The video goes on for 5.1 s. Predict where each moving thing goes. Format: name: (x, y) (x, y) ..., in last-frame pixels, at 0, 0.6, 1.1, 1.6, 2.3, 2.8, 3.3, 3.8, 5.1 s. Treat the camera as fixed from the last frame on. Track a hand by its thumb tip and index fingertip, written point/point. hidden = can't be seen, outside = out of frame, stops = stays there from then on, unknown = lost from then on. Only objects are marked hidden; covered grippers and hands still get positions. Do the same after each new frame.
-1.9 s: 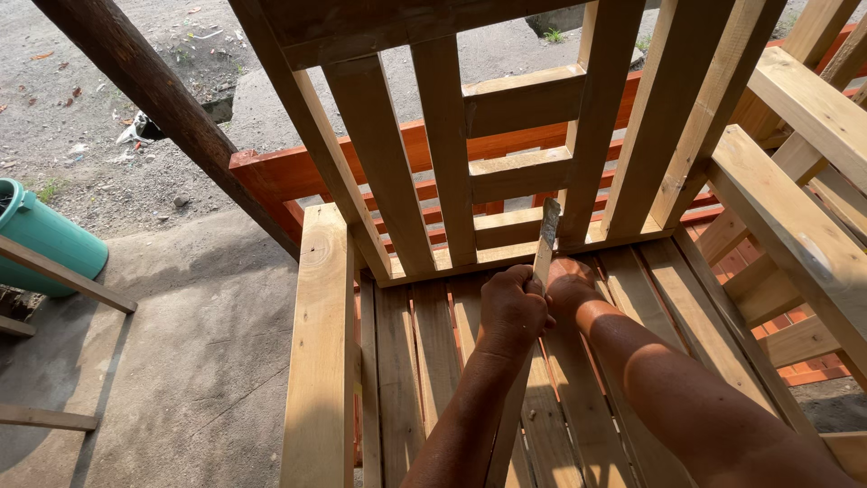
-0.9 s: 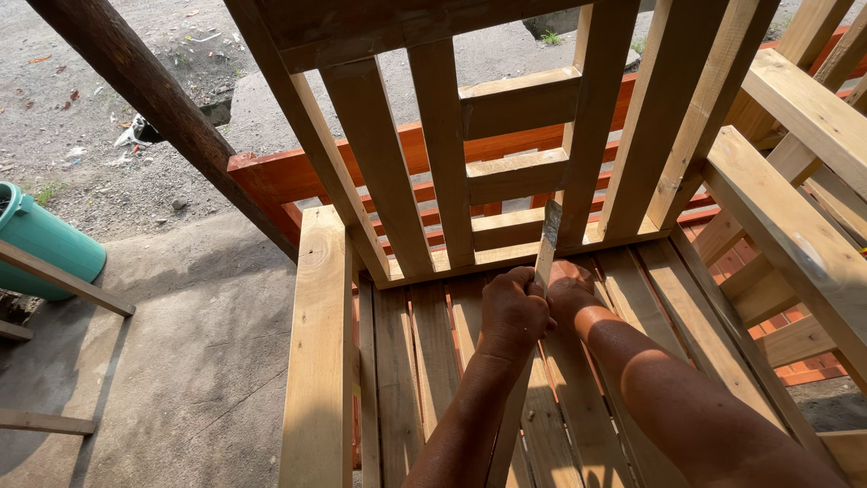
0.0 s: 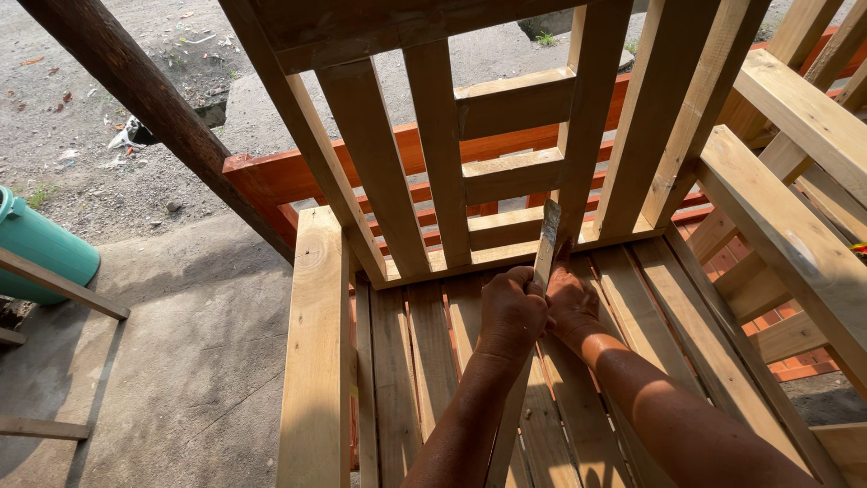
long thin wooden stick with putty on its tip: (542, 266) (540, 267) (541, 266) (538, 266) (552, 272) (565, 270) stops
left hand: (540, 278)/(550, 288) (539, 279)/(547, 286) (538, 279)/(545, 279) (533, 277)/(544, 288) (548, 282)/(558, 292) (562, 281)/(573, 293) (564, 280)/(574, 292) (565, 282)/(572, 296) (568, 280)/(578, 292)
right hand: (532, 287)/(557, 277) (522, 284)/(527, 306) (531, 282)/(538, 296) (532, 269)/(558, 268) (582, 232)/(582, 222) (616, 247)/(600, 230) (590, 235)/(603, 243) (583, 239)/(589, 261) (590, 246)/(578, 273)

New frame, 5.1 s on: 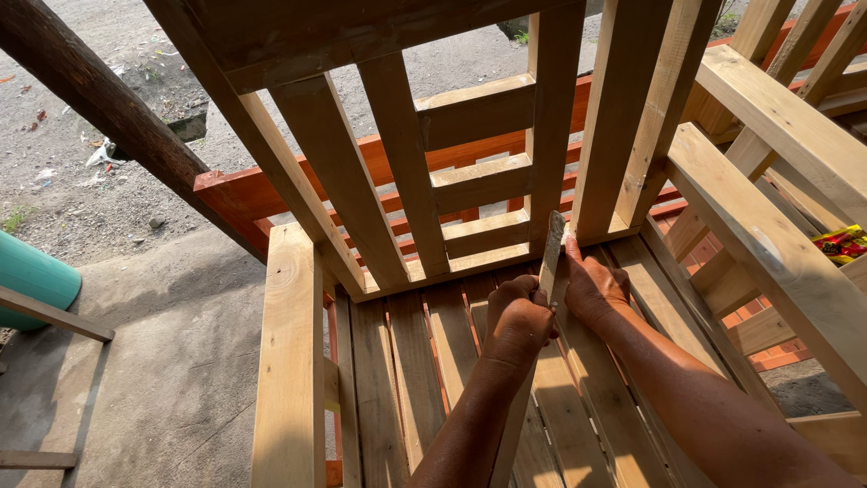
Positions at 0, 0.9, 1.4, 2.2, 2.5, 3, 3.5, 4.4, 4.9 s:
right hand: (569, 248)/(560, 274) (577, 248)/(575, 234) (569, 254)/(564, 242) (591, 260)/(580, 231) (587, 268)/(591, 250) (590, 257)/(594, 239) (579, 251)/(580, 251) (580, 263)/(607, 234) (570, 257)/(577, 240)

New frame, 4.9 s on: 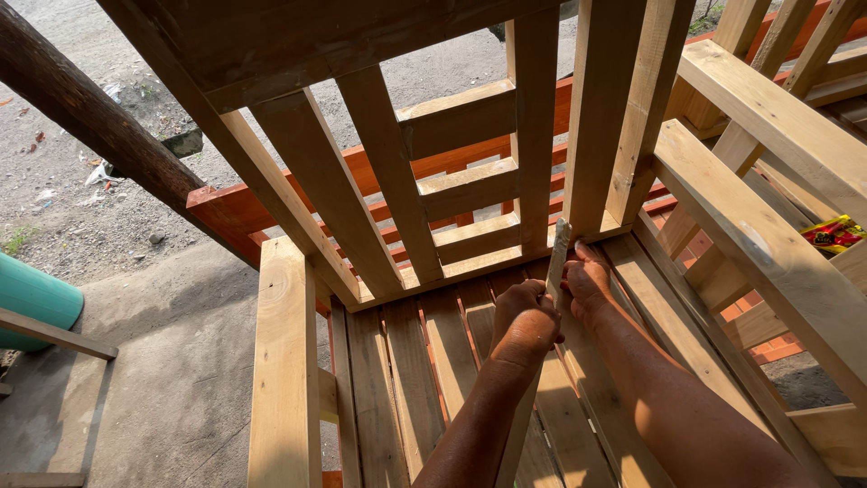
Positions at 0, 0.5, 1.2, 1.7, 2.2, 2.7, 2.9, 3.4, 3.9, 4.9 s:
long thin wooden stick with putty on its tip: (554, 278) (551, 277) (551, 277) (553, 278) (550, 277) (543, 276) (556, 277) (599, 271) (607, 261) (589, 258)
left hand: (551, 292)/(558, 295) (548, 291)/(556, 292) (544, 290)/(552, 291) (549, 291)/(557, 293) (545, 291)/(553, 295) (539, 290)/(550, 298) (552, 290)/(560, 298) (595, 294)/(599, 290) (601, 275)/(602, 280) (587, 273)/(588, 276)
right hand: (564, 257)/(571, 240) (563, 266)/(565, 244) (570, 262)/(589, 235) (563, 262)/(569, 235) (552, 272)/(544, 253) (542, 261)/(548, 258) (581, 261)/(575, 238) (629, 255)/(618, 219) (630, 252)/(629, 221) (598, 251)/(580, 218)

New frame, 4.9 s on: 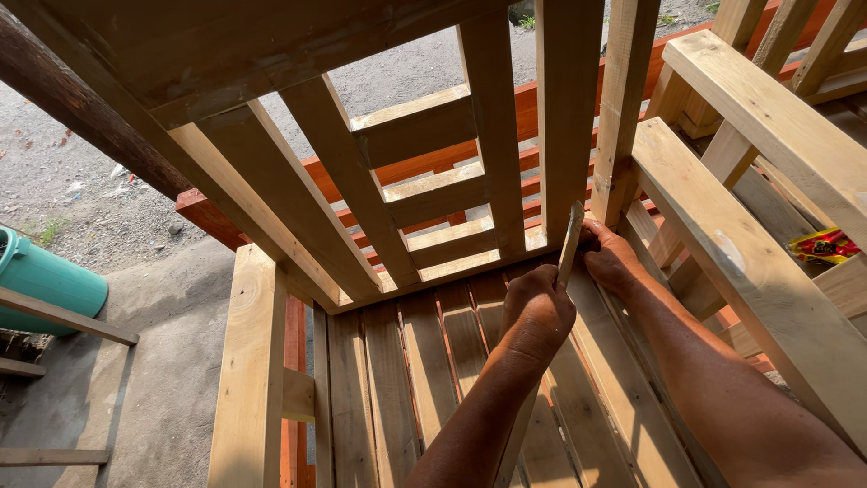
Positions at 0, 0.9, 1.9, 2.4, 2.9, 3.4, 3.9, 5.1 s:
right hand: (585, 254)/(569, 220) (585, 254)/(569, 219) (586, 256)/(568, 216) (589, 257)/(577, 225) (579, 273)/(573, 248) (560, 269)/(557, 259) (603, 256)/(598, 227) (590, 234)/(585, 220)

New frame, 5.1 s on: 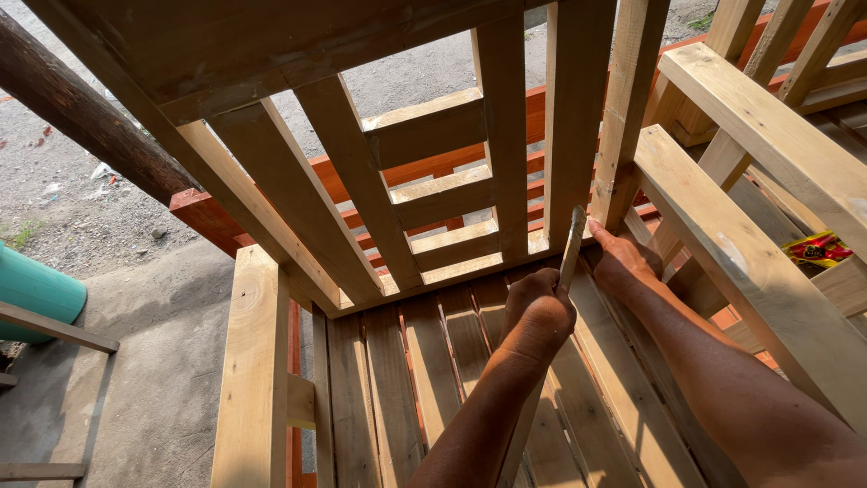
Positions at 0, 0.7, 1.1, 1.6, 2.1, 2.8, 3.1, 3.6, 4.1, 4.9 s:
left hand: (562, 287)/(564, 283) (565, 287)/(567, 281) (574, 286)/(575, 296) (572, 302)/(569, 301) (566, 298)/(564, 303) (565, 295)/(568, 301) (563, 293)/(565, 301) (559, 294)/(560, 302) (569, 295)/(570, 304) (573, 297)/(578, 303)
right hand: (588, 238)/(583, 225) (603, 256)/(592, 226) (601, 259)/(582, 237) (621, 234)/(603, 211) (592, 219)/(602, 238) (588, 220)/(602, 246) (595, 213)/(593, 243) (587, 241)/(596, 225) (606, 268)/(605, 221) (603, 247)/(594, 240)

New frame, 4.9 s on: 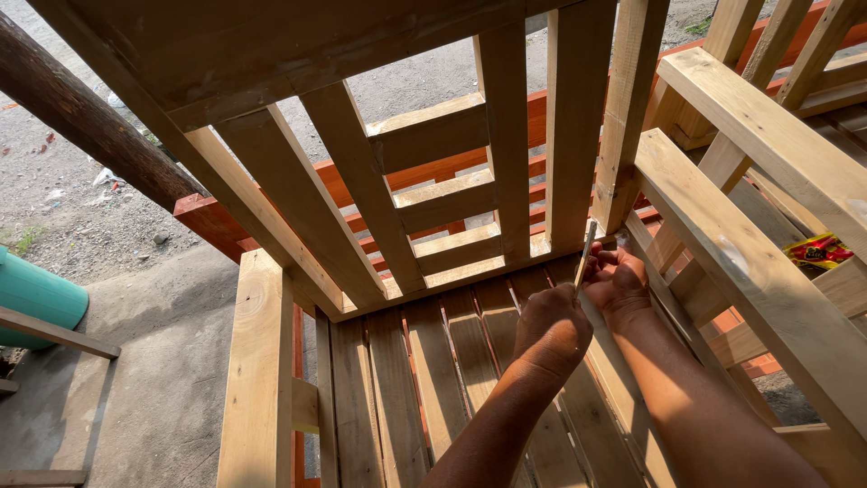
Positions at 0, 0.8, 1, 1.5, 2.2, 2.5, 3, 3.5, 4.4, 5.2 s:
long thin wooden stick with putty on its tip: (581, 268) (578, 271) (576, 271) (576, 269) (564, 274) (580, 273) (590, 268) (586, 262) (583, 269) (508, 293)
left hand: (575, 299)/(580, 306) (577, 303)/(581, 308) (574, 301)/(576, 308) (577, 292)/(578, 305) (561, 306)/(563, 314) (575, 298)/(579, 303) (581, 298)/(585, 304) (579, 290)/(583, 299) (576, 299)/(581, 306) (505, 344)/(507, 342)
right hand: (604, 250)/(595, 243) (613, 228)/(589, 250) (577, 257)/(610, 229) (581, 253)/(590, 245) (591, 251)/(610, 227) (584, 249)/(593, 234) (614, 259)/(607, 233) (610, 269)/(618, 247) (601, 260)/(605, 233) (533, 286)/(522, 259)

